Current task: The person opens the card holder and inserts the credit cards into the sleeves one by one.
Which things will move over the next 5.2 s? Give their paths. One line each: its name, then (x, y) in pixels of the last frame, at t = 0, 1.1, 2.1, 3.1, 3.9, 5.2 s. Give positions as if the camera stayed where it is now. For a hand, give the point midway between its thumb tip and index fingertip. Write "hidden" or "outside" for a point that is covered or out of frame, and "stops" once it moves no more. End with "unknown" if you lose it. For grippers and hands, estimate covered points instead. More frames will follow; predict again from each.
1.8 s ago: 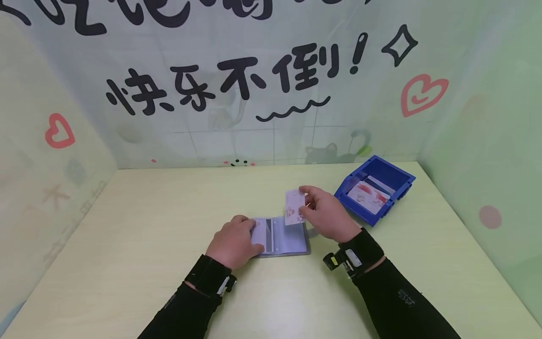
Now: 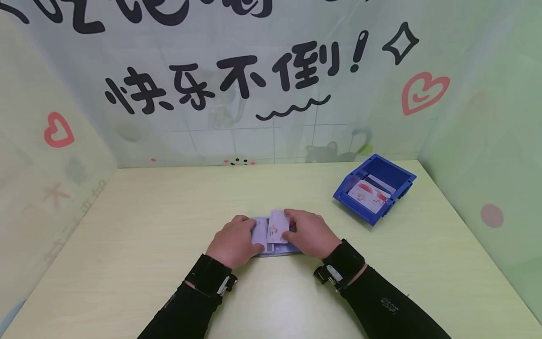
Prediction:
pale pink credit card: (279, 227) (271, 235) (265, 235) stops
right hand: (280, 220) (271, 236) (268, 239) (265, 242) (270, 232) (341, 181)

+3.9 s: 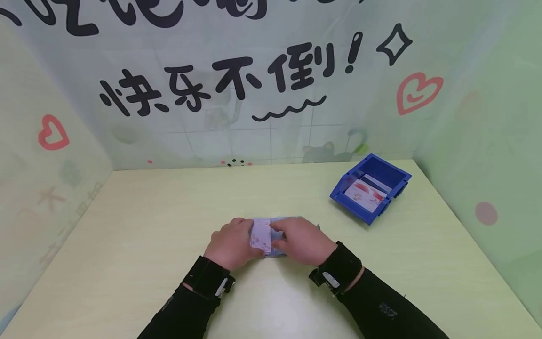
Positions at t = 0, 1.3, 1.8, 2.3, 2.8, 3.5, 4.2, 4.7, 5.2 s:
pale pink credit card: (363, 195) (363, 195) (363, 195) (355, 192) (354, 191) (354, 190) (353, 191) (353, 191) (357, 187)
right hand: (267, 233) (337, 182) (351, 187) (352, 194) (354, 196) (354, 193) (355, 192) (355, 190) (353, 185)

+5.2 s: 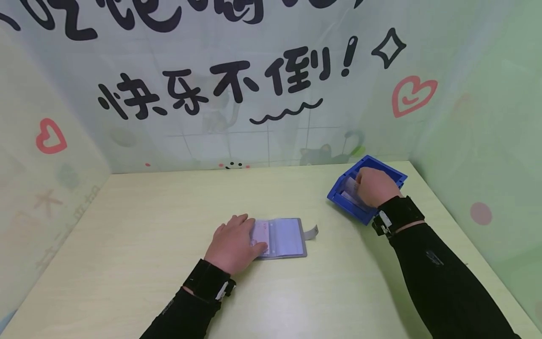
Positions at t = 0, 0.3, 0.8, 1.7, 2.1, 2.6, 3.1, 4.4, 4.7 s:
pale pink credit card: (353, 187) (355, 180) (327, 189) (287, 216) (280, 222) (278, 223) (269, 222) (266, 233) (267, 234)
left hand: (257, 232) (257, 231) (257, 225) (266, 218) (268, 219) (267, 218) (258, 215) (257, 224) (257, 226)
right hand: (350, 186) (352, 178) (327, 182) (289, 205) (284, 210) (282, 212) (283, 215) (286, 227) (286, 228)

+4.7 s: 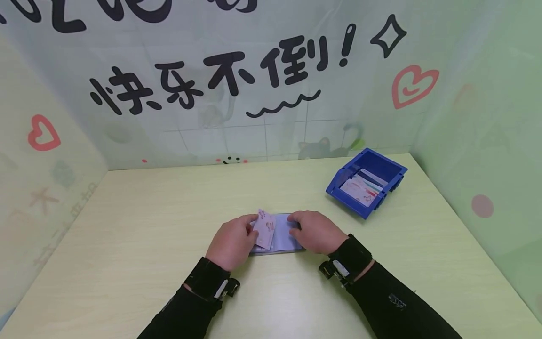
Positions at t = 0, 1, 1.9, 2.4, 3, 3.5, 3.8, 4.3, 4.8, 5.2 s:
pale pink credit card: (264, 230) (267, 233) (273, 231) (274, 231) (278, 231) stops
left hand: (255, 222) (256, 225) (262, 231) (263, 233) (268, 236) (273, 237) (274, 238) stops

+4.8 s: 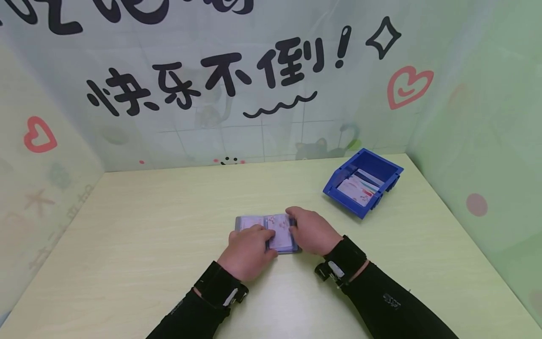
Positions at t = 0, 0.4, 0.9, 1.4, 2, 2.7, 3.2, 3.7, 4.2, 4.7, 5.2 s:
pale pink credit card: (279, 232) (279, 231) (279, 231) (278, 231) (278, 231) (274, 231) (270, 232) (267, 232) (265, 233) (262, 232) (256, 233)
left hand: (273, 241) (273, 241) (265, 234) (254, 233) stops
right hand: (284, 216) (282, 216) (280, 219) (279, 218) (278, 219) (271, 219) (266, 222) (262, 226) (261, 230) (260, 234) (262, 241)

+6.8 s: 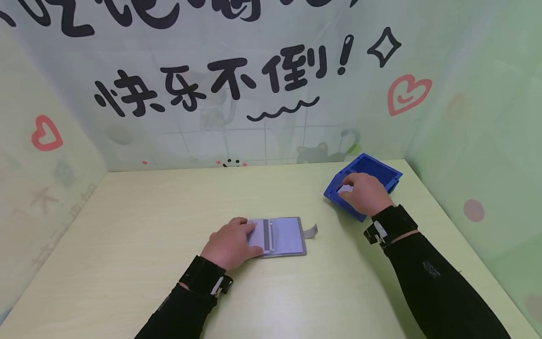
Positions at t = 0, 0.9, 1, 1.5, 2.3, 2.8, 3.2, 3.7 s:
right hand: (334, 189) (344, 188) (346, 190) (348, 190) (348, 191) (348, 185) stops

